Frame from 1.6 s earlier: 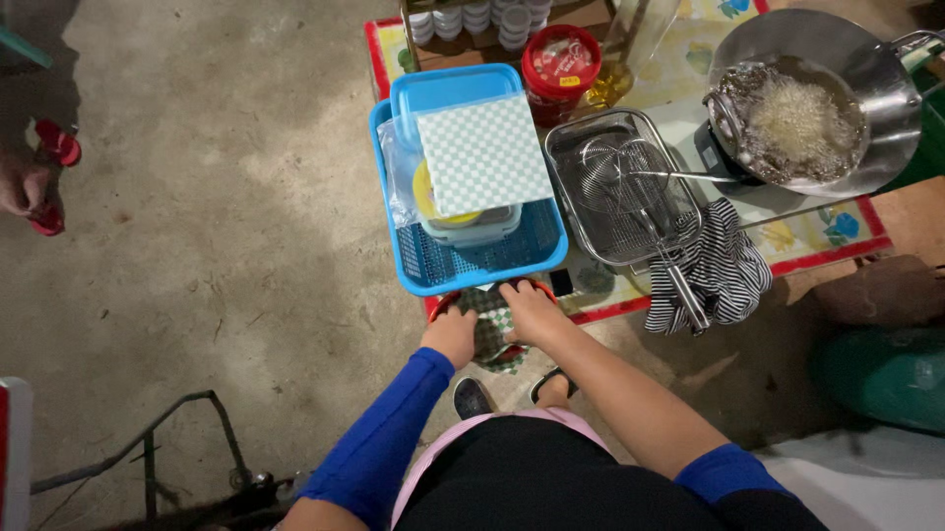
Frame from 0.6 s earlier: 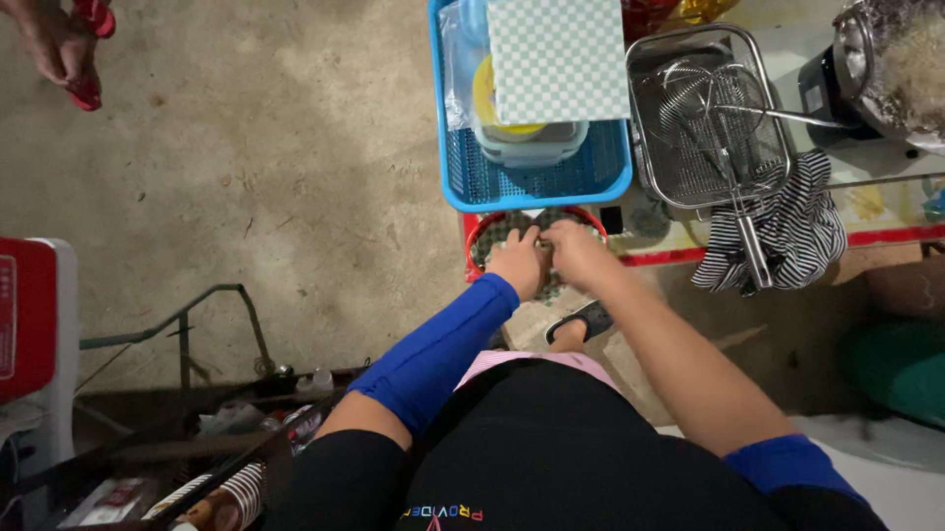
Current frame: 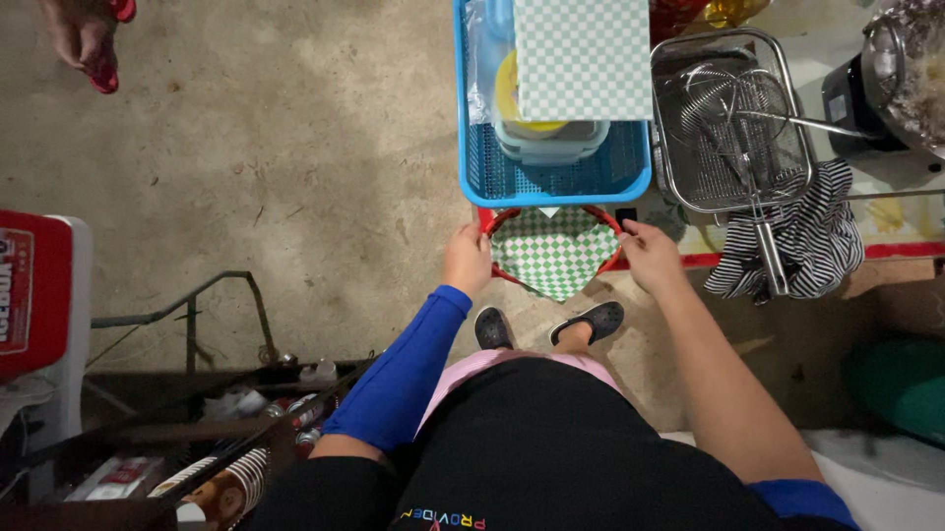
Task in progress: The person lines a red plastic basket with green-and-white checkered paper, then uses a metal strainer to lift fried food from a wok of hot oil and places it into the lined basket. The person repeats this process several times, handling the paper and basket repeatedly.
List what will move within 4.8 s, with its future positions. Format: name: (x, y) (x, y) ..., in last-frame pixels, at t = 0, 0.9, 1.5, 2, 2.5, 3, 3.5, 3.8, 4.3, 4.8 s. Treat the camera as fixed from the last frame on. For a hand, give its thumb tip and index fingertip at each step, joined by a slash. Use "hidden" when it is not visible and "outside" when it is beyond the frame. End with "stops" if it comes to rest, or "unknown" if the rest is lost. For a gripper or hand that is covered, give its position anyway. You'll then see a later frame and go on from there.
red oval plastic basket: (554, 246) (560, 245) (443, 264) (517, 251) hidden hidden hidden hidden hidden hidden
green-and-white checkered paper sheet: (554, 251) (560, 246) (443, 264) (519, 254) hidden hidden hidden hidden hidden hidden
black oval plastic basket: hidden (556, 240) (561, 241) (666, 264) (558, 238) (550, 240) (546, 240) (544, 238) (543, 223) (543, 223)
stack of red oval plastic baskets: hidden hidden (562, 244) (659, 265) (554, 240) (548, 244) (544, 243) (543, 240) hidden hidden
clear plastic pack of checkered paper: (573, 56) (573, 56) (573, 56) (573, 56) (573, 56) (573, 56) (573, 56) (573, 56) (573, 56) (601, 30)
left hand: (485, 232)/(483, 219) (493, 234)/(492, 233) (373, 266)/(377, 267) (463, 228)/(462, 226) (488, 210)/(489, 211) (487, 224)/(492, 224) (485, 231)/(489, 232) (484, 227)/(487, 228) (467, 194)/(463, 194) (540, 29)/(539, 34)
right hand: (620, 234)/(627, 219) (633, 221)/(615, 223) (606, 240)/(605, 237) (715, 274)/(712, 271) (607, 231)/(604, 219) (597, 234)/(599, 223) (606, 231)/(595, 237) (599, 226)/(590, 227) (634, 167)/(647, 150) (651, 75)/(651, 74)

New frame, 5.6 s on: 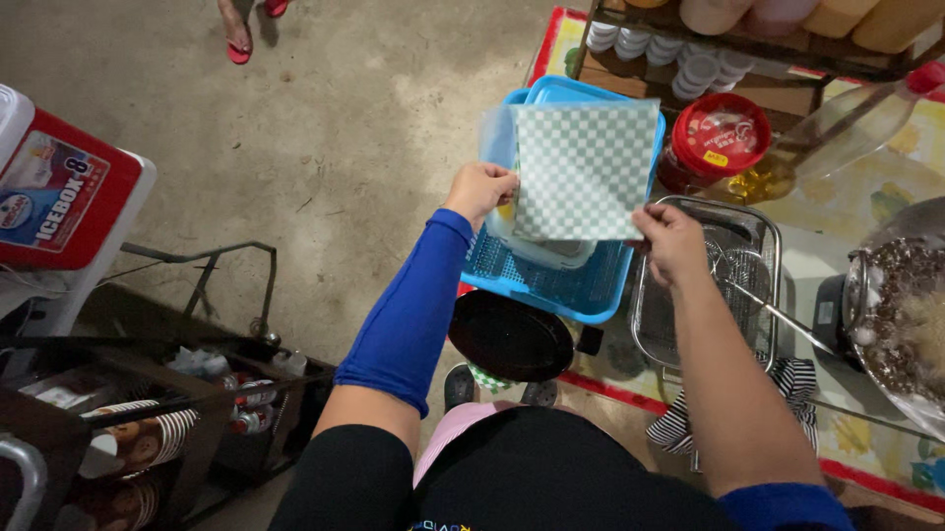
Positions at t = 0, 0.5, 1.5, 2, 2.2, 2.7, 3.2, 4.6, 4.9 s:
clear plastic pack of checkered paper: (576, 171) (563, 166) stops
green-and-white checkered paper sheet: hidden (513, 167) (504, 170) (517, 166) (517, 171) (518, 166) (514, 173) (534, 147) (618, 137)
green-and-white checkered paper sheet: hidden (505, 168) (508, 173) (522, 170) (522, 175) (522, 169) (516, 177) (475, 162) (446, 142)
left hand: (526, 169)/(525, 177) (482, 156)/(480, 163) (501, 146)/(510, 166) (509, 149)/(516, 165) (513, 153)/(518, 166) (515, 157)/(518, 168) (511, 161)/(511, 167) (420, 149)/(425, 155) (408, 124)/(413, 130)
right hand: (634, 206)/(634, 203) (631, 182)/(656, 166) (510, 178)/(511, 174) (514, 174)/(522, 164) (513, 176)/(521, 166) (516, 179)/(523, 169) (511, 181)/(521, 170) (543, 146)/(547, 156) (646, 141)/(651, 139)

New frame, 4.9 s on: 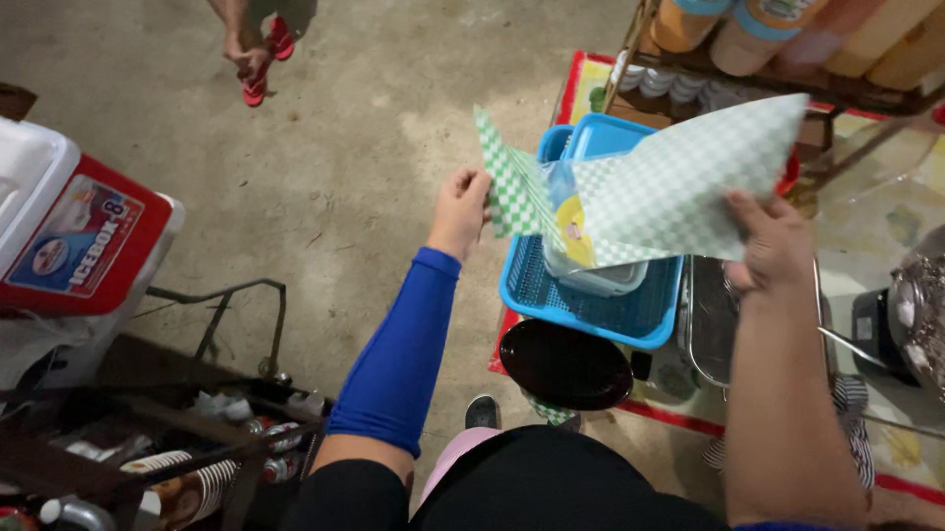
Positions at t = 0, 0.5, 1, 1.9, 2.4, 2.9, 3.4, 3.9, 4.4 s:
green-and-white checkered paper sheet: (701, 184) (779, 307) (747, 307) (572, 354) (555, 355) (538, 396) (561, 367) (564, 369) (569, 372)
green-and-white checkered paper sheet: (514, 187) (646, 141) (591, 186) stops
left hand: (488, 173)/(492, 178) (601, 132)/(604, 135) (539, 190)/(541, 188) (541, 325)/(556, 320) (505, 340)/(518, 334) (481, 367)/(478, 377) (502, 342)/(493, 346) (547, 388)/(571, 374) (543, 384)/(573, 365)
right hand: (734, 189)/(733, 185) (805, 312)/(805, 315) (741, 323)/(735, 320) (504, 427)/(533, 349) (600, 391)/(605, 379) (596, 428)/(597, 428) (622, 389)/(635, 393) (622, 386)/(636, 390) (621, 381)/(638, 381)

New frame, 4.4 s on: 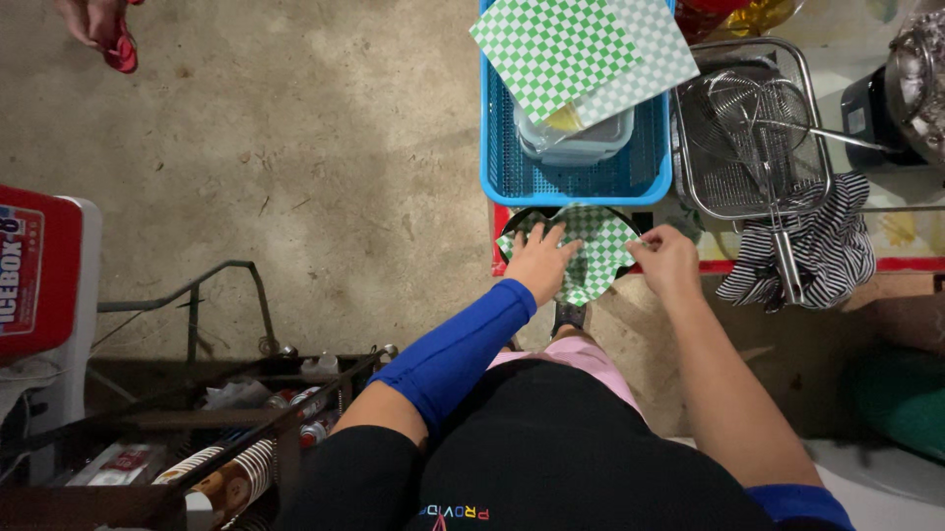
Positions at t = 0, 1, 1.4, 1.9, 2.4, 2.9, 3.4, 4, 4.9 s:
black oval plastic basket: (573, 245) (573, 245) (573, 245) (573, 245) (573, 245) (573, 245) (577, 246) (586, 243) (442, 287)
green-and-white checkered paper sheet: (576, 251) (570, 246) (565, 247) (568, 251) (573, 255) (572, 251) (577, 252) (588, 249) (445, 287)
left hand: (553, 270)/(578, 242) (549, 249)/(542, 251) (543, 257)/(539, 258) (538, 257)/(533, 257) (561, 252)/(562, 236) (557, 254)/(558, 235) (510, 217)/(507, 219) (520, 216)/(517, 217) (379, 296)/(372, 296)
right hand: (628, 245)/(645, 240) (591, 264)/(590, 223) (583, 272)/(589, 224) (598, 261)/(606, 260) (584, 262)/(571, 224) (584, 272)/(580, 220) (666, 250)/(670, 238) (662, 250)/(655, 252) (648, 270)/(644, 267)

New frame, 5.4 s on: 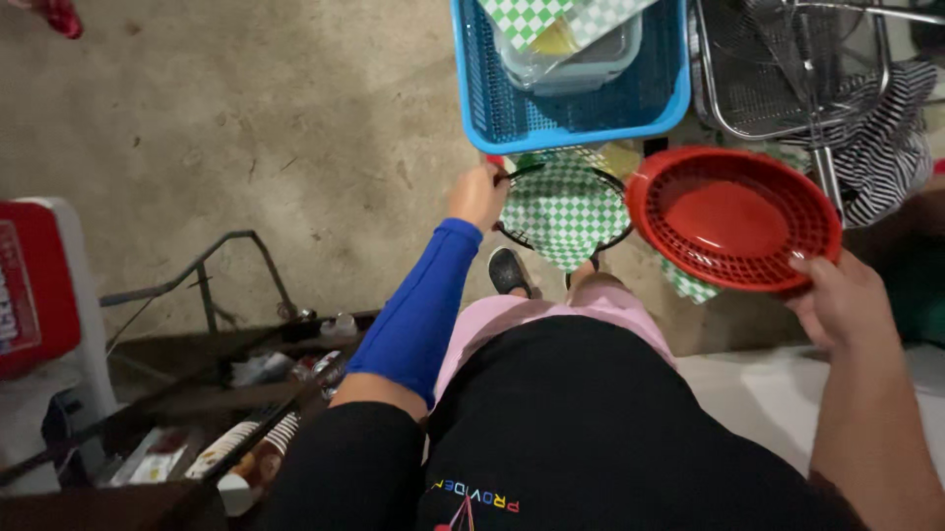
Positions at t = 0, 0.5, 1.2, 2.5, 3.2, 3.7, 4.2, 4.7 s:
stack of red oval plastic baskets: (734, 220) (593, 206) (573, 204) (588, 188) stops
green-and-white checkered paper sheet: (524, 12) (524, 12) (524, 12) (524, 12) outside outside (680, 53) (686, 95)
left hand: (506, 183)/(502, 179) (503, 179)/(502, 180) (507, 159)/(505, 179) (444, 103)/(448, 111) outside outside (735, 16)/(725, 0) (730, 34)/(692, 31)
right hand: (794, 259)/(792, 244) (657, 216)/(649, 201) (665, 172)/(637, 188) (686, 188)/(686, 181) (737, 146)/(734, 134) (750, 4)/outside (730, 40)/outside (735, 58)/(711, 33)

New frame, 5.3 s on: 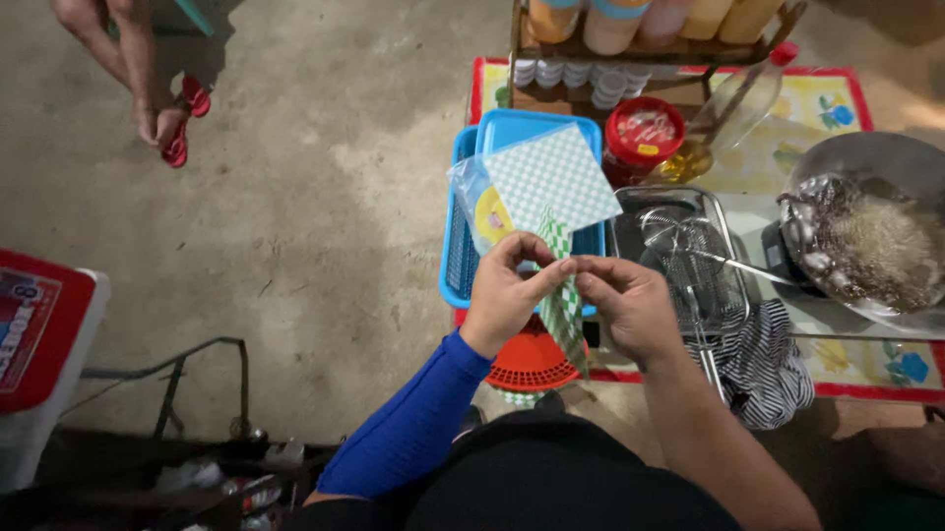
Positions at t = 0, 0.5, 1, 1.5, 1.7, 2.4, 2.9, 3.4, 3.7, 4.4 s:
green-and-white checkered paper sheet: (561, 292) (557, 294) (561, 303) (570, 305) (572, 302) (567, 322) (568, 326) (575, 323) (577, 323) (542, 296)
left hand: (566, 265)/(549, 259) (554, 266)/(545, 261) (561, 273)/(553, 267) (563, 274)/(555, 268) (564, 274)/(558, 268) (570, 290)/(563, 281) (570, 296)/(562, 287) (570, 298)/(566, 286) (574, 306)/(567, 289) (495, 261)/(497, 260)
right hand: (583, 278)/(574, 263) (582, 280)/(567, 266) (582, 282)/(574, 273) (593, 282)/(580, 273) (597, 281)/(583, 273) (598, 292)/(580, 281) (593, 297)/(576, 284) (600, 299)/(581, 288) (593, 299)/(580, 291) (596, 253)/(599, 242)

